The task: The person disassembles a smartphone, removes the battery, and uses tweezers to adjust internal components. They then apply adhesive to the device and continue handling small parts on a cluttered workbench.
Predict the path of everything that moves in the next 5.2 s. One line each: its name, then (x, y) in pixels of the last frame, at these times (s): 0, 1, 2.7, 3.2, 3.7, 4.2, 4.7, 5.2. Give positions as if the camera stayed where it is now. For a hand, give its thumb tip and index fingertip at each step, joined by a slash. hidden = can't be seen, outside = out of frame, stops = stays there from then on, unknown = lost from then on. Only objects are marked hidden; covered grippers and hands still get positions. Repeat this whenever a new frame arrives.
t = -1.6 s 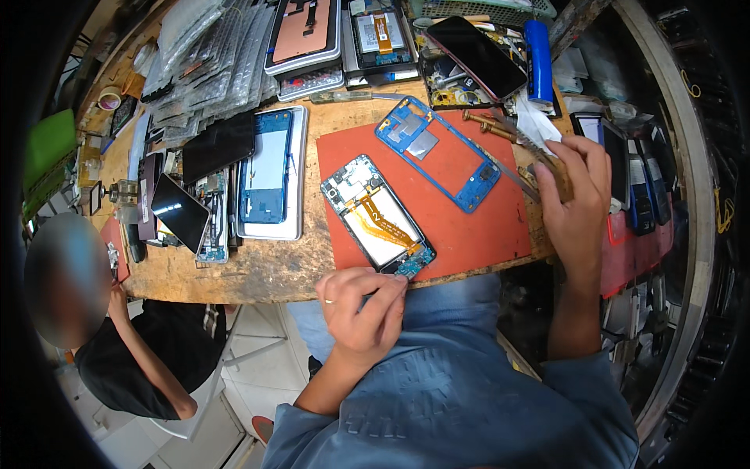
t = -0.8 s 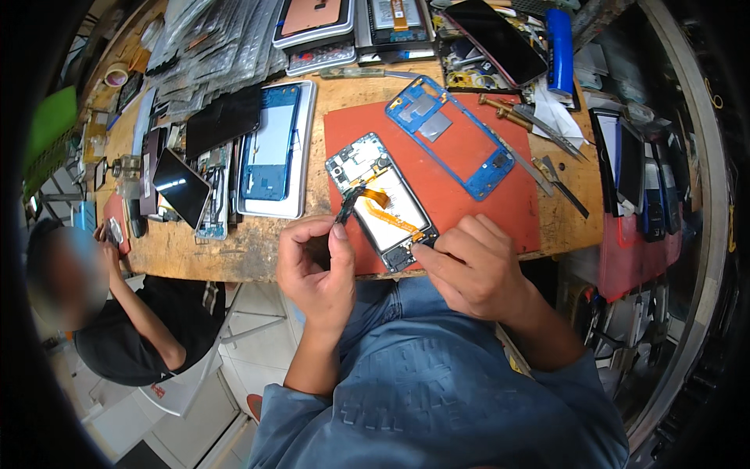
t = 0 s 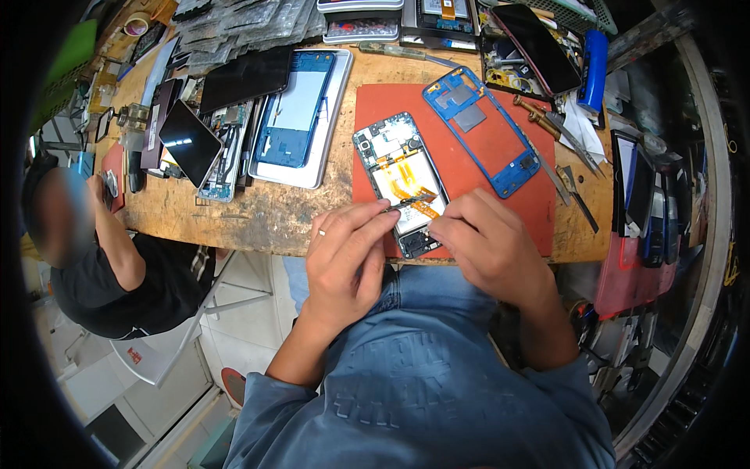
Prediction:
black smartphone with red edge: (537, 49) (537, 49) (537, 49) (537, 49) (537, 49) (557, 41) outside outside
small blue circuit board: (398, 205) (435, 221) (431, 237) stops
small dark adhesive strip: hidden hidden hidden hidden (234, 240) (261, 226) (245, 230) (238, 238)
left hand: (377, 238)/(391, 213) (347, 251)/(340, 240) unknown

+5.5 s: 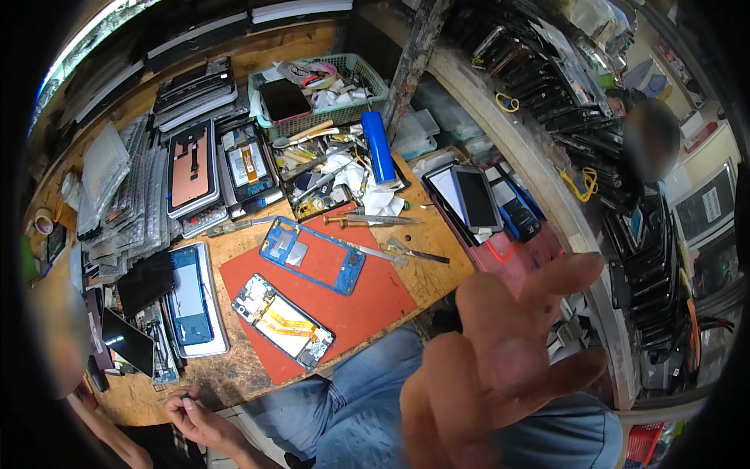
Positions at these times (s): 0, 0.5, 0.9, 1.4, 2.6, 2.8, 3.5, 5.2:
small dark adhesive strip: (187, 396) (195, 393) (192, 392) (192, 397) (212, 386) (220, 394) (208, 387) hidden
crumpled white tissue: (382, 203) (385, 200) (387, 189) (334, 136) stops
metal tweezers: (381, 219) (375, 219) (386, 180) hidden hidden hidden hidden hidden
left hand: (184, 399)/(186, 399) (190, 397)/(195, 399) (187, 398)/(192, 400) (188, 400)/(191, 401) (213, 388)/(210, 393) (222, 393)/(221, 397) (213, 388)/(211, 399) unknown
right hand: (615, 360)/(606, 253) (388, 219)/(380, 195) (396, 194)/(393, 180) (383, 217)/(387, 207) (381, 268)/(363, 259) (380, 265)/(364, 254) (366, 281)/(363, 239) (380, 269)/(380, 247)

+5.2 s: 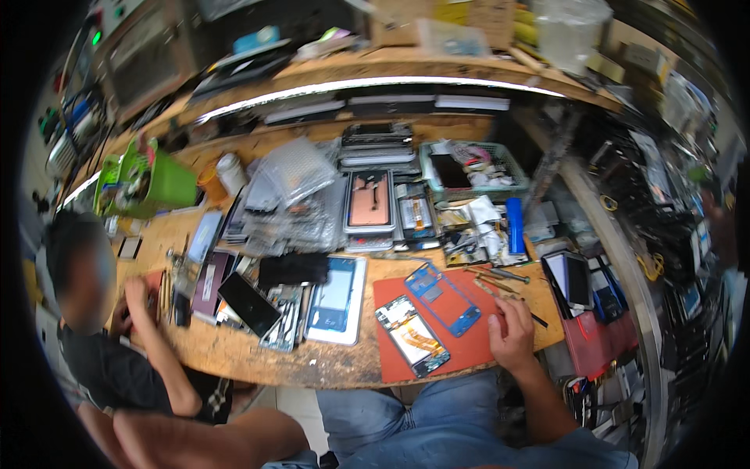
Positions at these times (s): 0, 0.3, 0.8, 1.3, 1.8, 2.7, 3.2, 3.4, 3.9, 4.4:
small dark adhesive strip: hidden hidden (326, 353) (318, 374) (294, 360) (417, 367) (386, 385) (357, 383) (350, 364) (356, 367)
right hand: (492, 319)/(498, 301) (505, 318)/(512, 301) (510, 303)/(513, 298) (521, 302)/(523, 299) (533, 292)/(532, 290) (421, 372)/(421, 369) (399, 385)/(403, 382) (459, 288)/(459, 282) (498, 213)/(493, 210) (498, 214)/(494, 212)

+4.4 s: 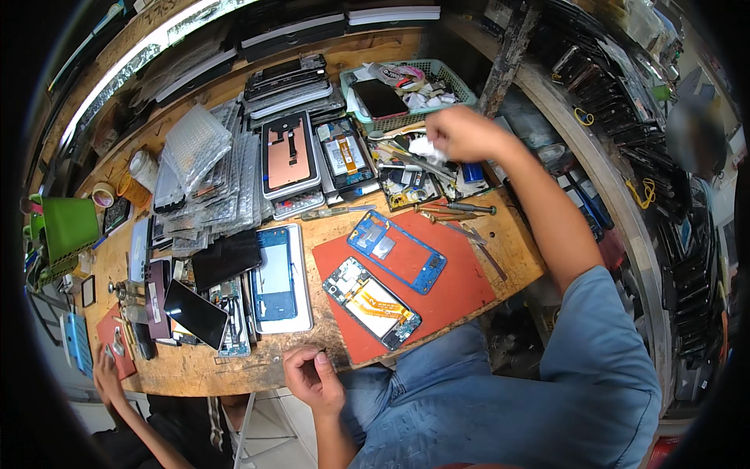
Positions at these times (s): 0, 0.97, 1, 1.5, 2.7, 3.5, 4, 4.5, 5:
small dark adhesive strip: (322, 352) hidden hidden hidden hidden (323, 349) (315, 361) (284, 381) (284, 395)
crumpled white tissue: (427, 147) (397, 90) stops
blue power bank: (472, 171) (472, 171) (472, 171) (472, 171) (472, 171) (457, 153) stops
left hand: (317, 354)/(312, 353) (322, 350)/(317, 349) (325, 347)/(320, 347) (343, 336)/(336, 333) (327, 348)/(324, 346) (318, 352)/(307, 345) (312, 361)/(310, 361) (279, 384)/(275, 379) (278, 400)/(275, 398)
right hand: (441, 139)/(436, 138) (409, 120)/(406, 117) (396, 116)/(394, 114) unknown

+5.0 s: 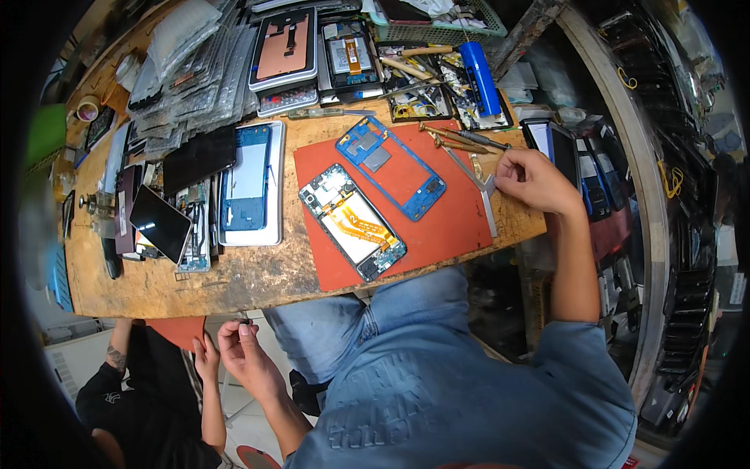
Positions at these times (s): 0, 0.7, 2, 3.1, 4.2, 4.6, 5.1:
small blue circuit board: (383, 258) (383, 258) (383, 258) (383, 258) (383, 258) (383, 258) (396, 250)
small dark adhesive strip: (246, 321) (272, 302) (285, 309) (364, 148) (316, 229) (344, 238) (382, 266)
silver razor blade: (490, 184) (342, 273) (272, 311) (279, 271) stops
left hand: (239, 326)/(237, 324) (269, 307)/(251, 309) (280, 310)/(262, 321) (289, 323)/(270, 317) (297, 247)/(299, 228) (332, 243)/(329, 229) (342, 298)/(339, 288)
right hand: (495, 185)/(502, 182) (369, 262)/(361, 257) (301, 319)/(282, 313) (366, 159)/(367, 152) (403, 72)/(389, 83) (349, 236)/(347, 234) (384, 269)/(388, 271)

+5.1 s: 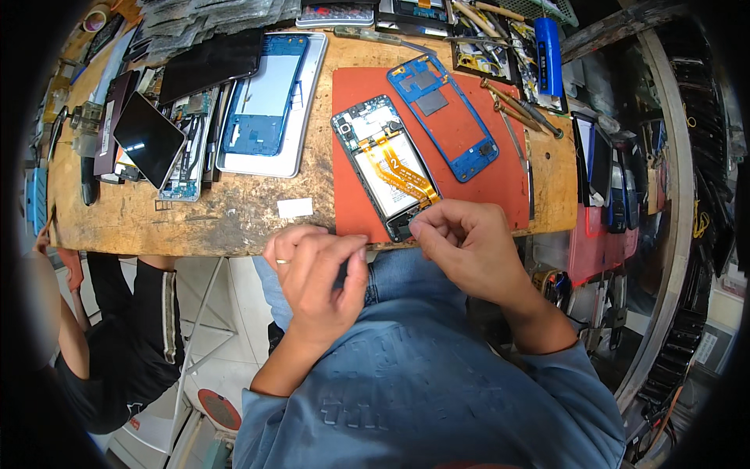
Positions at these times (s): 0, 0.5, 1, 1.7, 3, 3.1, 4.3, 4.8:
small blue circuit board: (431, 208) hidden hidden hidden (420, 218) (421, 212) (426, 210) (426, 216)
left hand: (357, 252)/(359, 240) (370, 256)/(375, 243) (375, 255)/(382, 238) (378, 258)/(389, 232) (383, 248)/(396, 229) (379, 246)/(394, 227) (388, 239)/(398, 223) (257, 259)/(264, 268)
right hand: (414, 226)/(415, 230) (410, 223)/(418, 229) (408, 224)/(413, 228) (403, 225)/(414, 230) (434, 224)/(428, 201) (434, 214)/(434, 194) (432, 188)/(433, 172) (466, 169)/(461, 160)

